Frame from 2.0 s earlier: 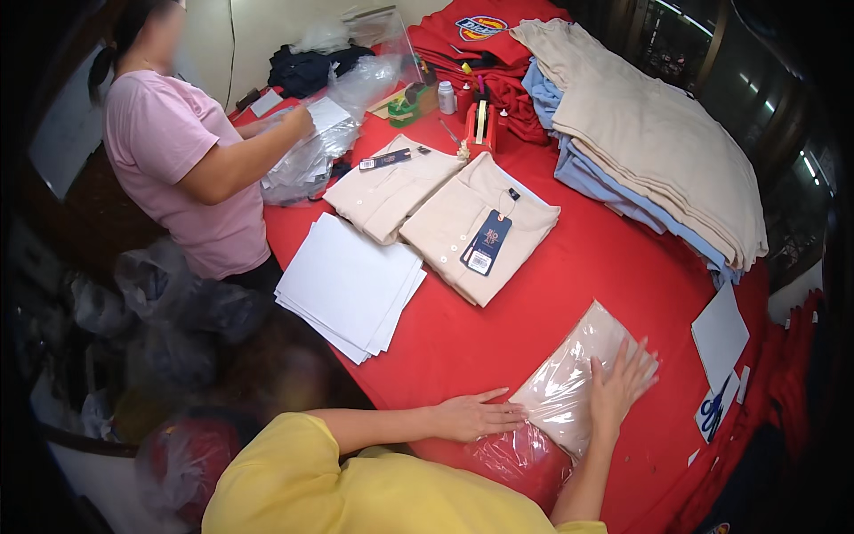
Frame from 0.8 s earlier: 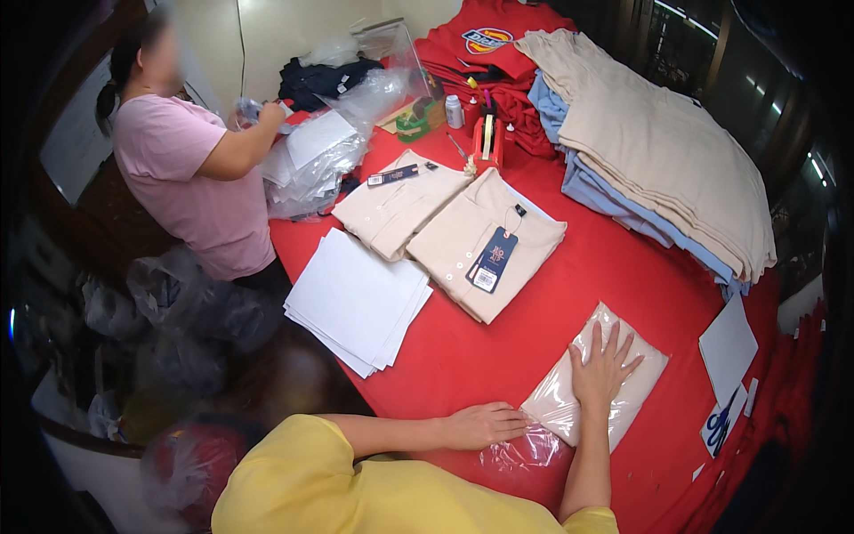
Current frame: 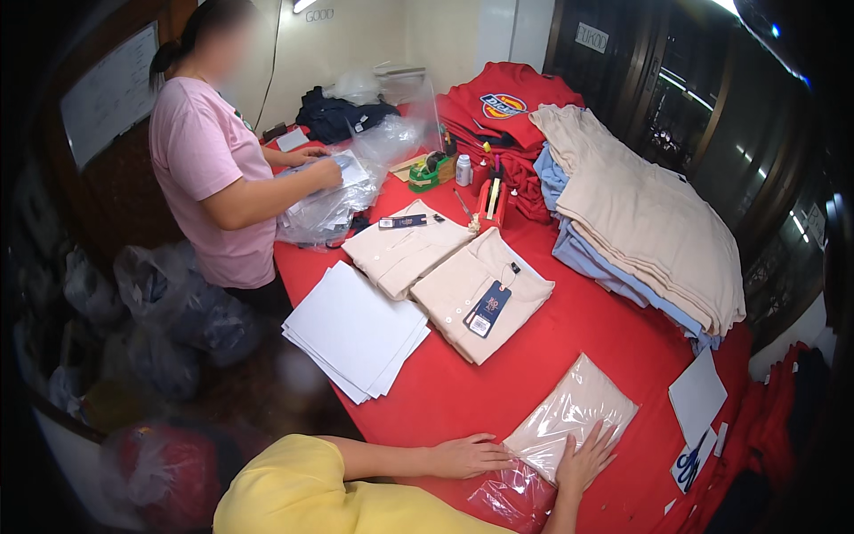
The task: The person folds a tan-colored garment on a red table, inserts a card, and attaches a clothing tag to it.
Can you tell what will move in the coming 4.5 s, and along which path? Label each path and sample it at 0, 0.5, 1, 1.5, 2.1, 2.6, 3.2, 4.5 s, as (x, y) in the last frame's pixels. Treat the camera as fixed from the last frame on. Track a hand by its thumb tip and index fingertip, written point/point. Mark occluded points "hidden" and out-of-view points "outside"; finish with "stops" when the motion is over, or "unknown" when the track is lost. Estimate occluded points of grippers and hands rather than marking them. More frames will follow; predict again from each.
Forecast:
folded tan shirt in clear plastic bag: (570, 421) (569, 422) (573, 428) (569, 441) (568, 438) (561, 439) (521, 474) (513, 470)
left hand: (485, 468)/(512, 462) (489, 470)/(513, 463) (479, 468)/(510, 466) (487, 465)/(510, 467) (488, 474)/(508, 470) (481, 475)/(498, 474) (440, 472)/(453, 474) (483, 445)/(478, 437)
right hand: (571, 440)/(603, 423) (570, 412)/(603, 391) (572, 459)/(605, 447) (549, 524)/(550, 518) (566, 393)/(596, 378) (587, 433)/(613, 426) outside (543, 507)/(543, 512)

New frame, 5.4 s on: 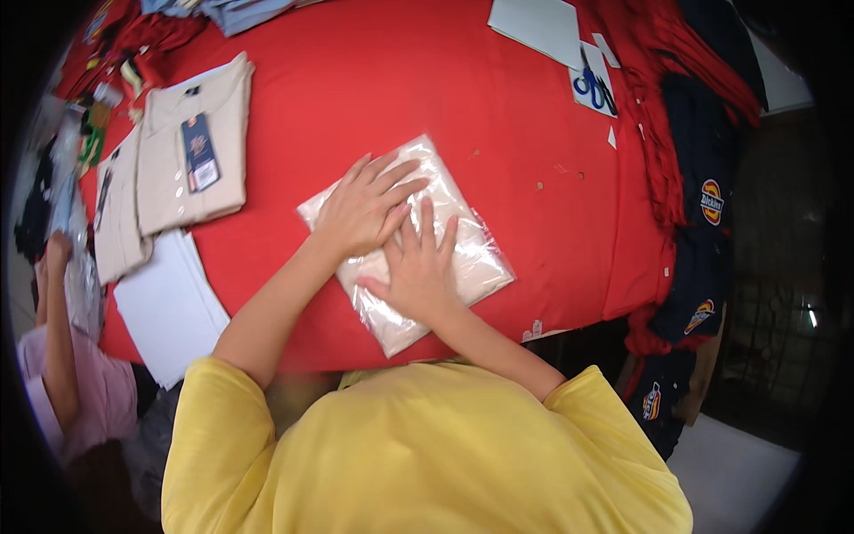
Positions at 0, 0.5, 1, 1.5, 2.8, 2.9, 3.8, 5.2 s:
folded tan shirt in clear plastic bag: (407, 244) (410, 210) (417, 196) (404, 222) (342, 239) (342, 236) (350, 202) (271, 238)
left hand: (407, 207)/(422, 182) (381, 318)/(381, 287) (396, 312)/(390, 280) (413, 360)/(397, 331) (277, 312)/(271, 296) (285, 318)/(270, 296) (191, 331)/(168, 300) (134, 376)/(132, 349)
right hand: (361, 282)/(387, 219) (402, 306)/(389, 278) (451, 204)/(454, 182) (426, 208)/(416, 182) (359, 225)/(344, 219) (361, 222)/(347, 214) (367, 244)/(349, 188) (185, 277)/(182, 227)

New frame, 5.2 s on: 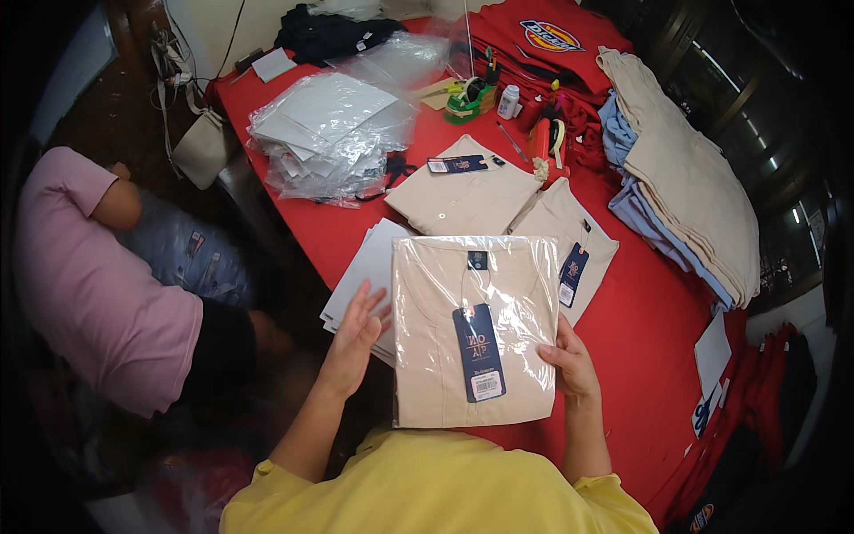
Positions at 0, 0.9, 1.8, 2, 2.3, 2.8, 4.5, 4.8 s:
folded tan shirt in clear plastic bag: (475, 331) (472, 336) (399, 40) (401, 59) stops
tan shirt: (687, 174) (687, 174) (687, 174) (687, 174) (687, 174) (687, 174) (517, 417) (514, 464)
left hand: (379, 318)/(373, 285) (395, 434)/(420, 401) (415, 407)/(426, 379) (413, 405)/(421, 386) (450, 419)/(463, 406) unknown
right hand: (540, 349)/(536, 306) (529, 380)/(521, 314) (458, 31)/(467, 26) (516, 114)/(510, 110) (611, 347)/(607, 345) (599, 369)/(599, 364) (588, 452)/(593, 450) outside

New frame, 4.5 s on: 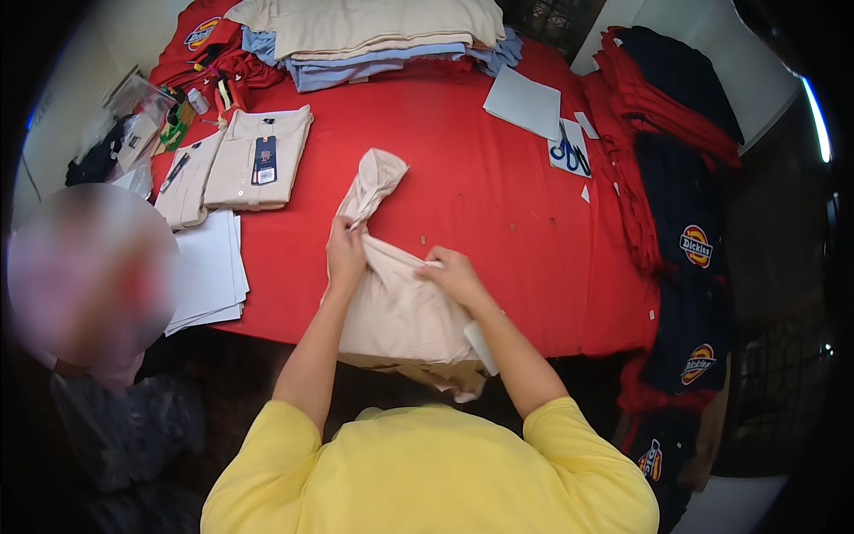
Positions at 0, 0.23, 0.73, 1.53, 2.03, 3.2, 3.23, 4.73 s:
tan shirt: (398, 300) (395, 339) (414, 207) (412, 245) (411, 233) (441, 246) (442, 246) (416, 234)
left hand: (348, 226)/(344, 224) (161, 262)/(173, 247) (266, 16)/(260, 10) (313, 184)/(307, 167) (316, 142)/(307, 136) (276, 308)/(259, 305) (277, 320)/(260, 317) (309, 212)/(305, 191)
right hand: (425, 271)/(433, 266) (617, 354)/(619, 352) (631, 115)/(623, 109) (507, 191)/(508, 172) (508, 185)/(514, 165) (572, 320)/(590, 313) (570, 329)/(588, 325) (520, 186)/(517, 171)

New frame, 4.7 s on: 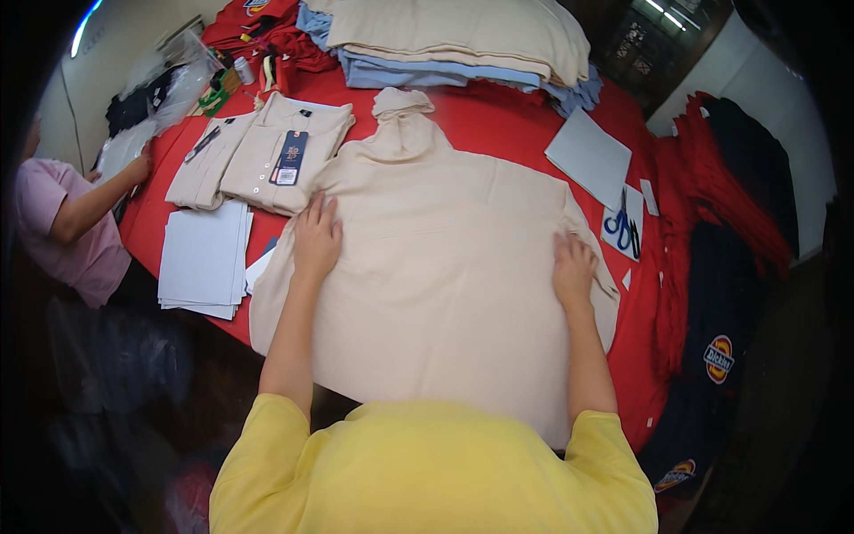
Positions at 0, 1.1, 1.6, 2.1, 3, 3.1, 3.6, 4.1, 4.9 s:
tan shirt: (440, 274) (485, 293) (473, 291) (461, 278) (431, 254) (435, 290) stops
cardboard folding sheet: (588, 156) (588, 156) (588, 156) (588, 156) (618, 131) (589, 135) (364, 256) (350, 261) (341, 259)
left hand: (332, 224)/(332, 202) (393, 184)/(389, 158) (288, 306)/(285, 282) (267, 293)/(267, 281) (293, 273)/(295, 258) (315, 260)/(322, 244) (293, 225)/(310, 214) (334, 294)/(329, 279) (319, 302)/(305, 284)
right hand: (563, 255)/(565, 238) (620, 283)/(630, 279) (571, 437)/(582, 438) (596, 261)/(604, 247) (629, 135)/(627, 127) (623, 144)/(615, 132) (448, 226)/(444, 223) (441, 230)/(438, 228) (434, 228)/(433, 225)

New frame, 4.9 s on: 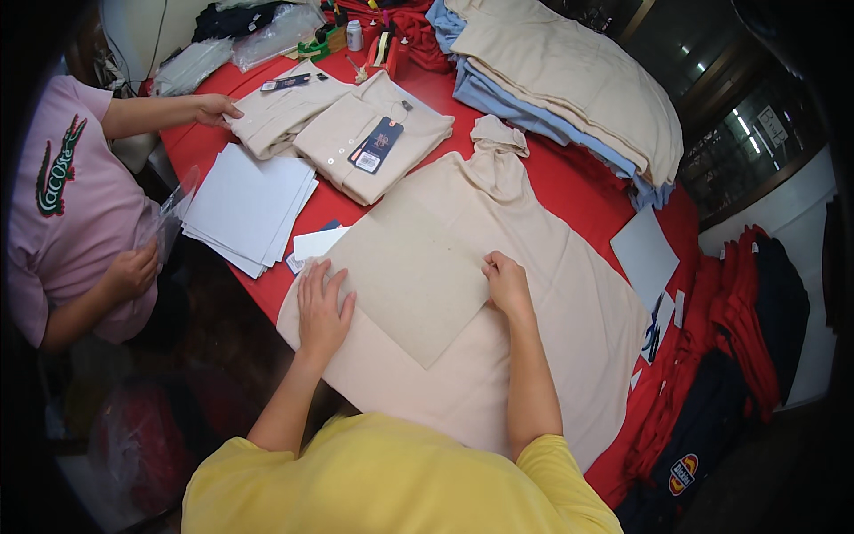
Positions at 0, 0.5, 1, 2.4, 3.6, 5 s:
tan shirt: (480, 334) (480, 334) (477, 307) (500, 364) (483, 397) (442, 390)
cardboard folding sheet: (411, 276) (403, 277) (426, 264) (426, 264) hidden hidden
left hand: (351, 297)/(344, 275) (414, 280)/(407, 247) (417, 288)/(403, 245) (381, 266)/(383, 263) (370, 287)/(374, 257) (386, 291)/(387, 258)
right hand: (486, 268)/(485, 264) (488, 265)/(486, 263) (514, 220)/(526, 211) (604, 339)/(605, 321) (583, 445)/(597, 439) (528, 362)/(548, 351)

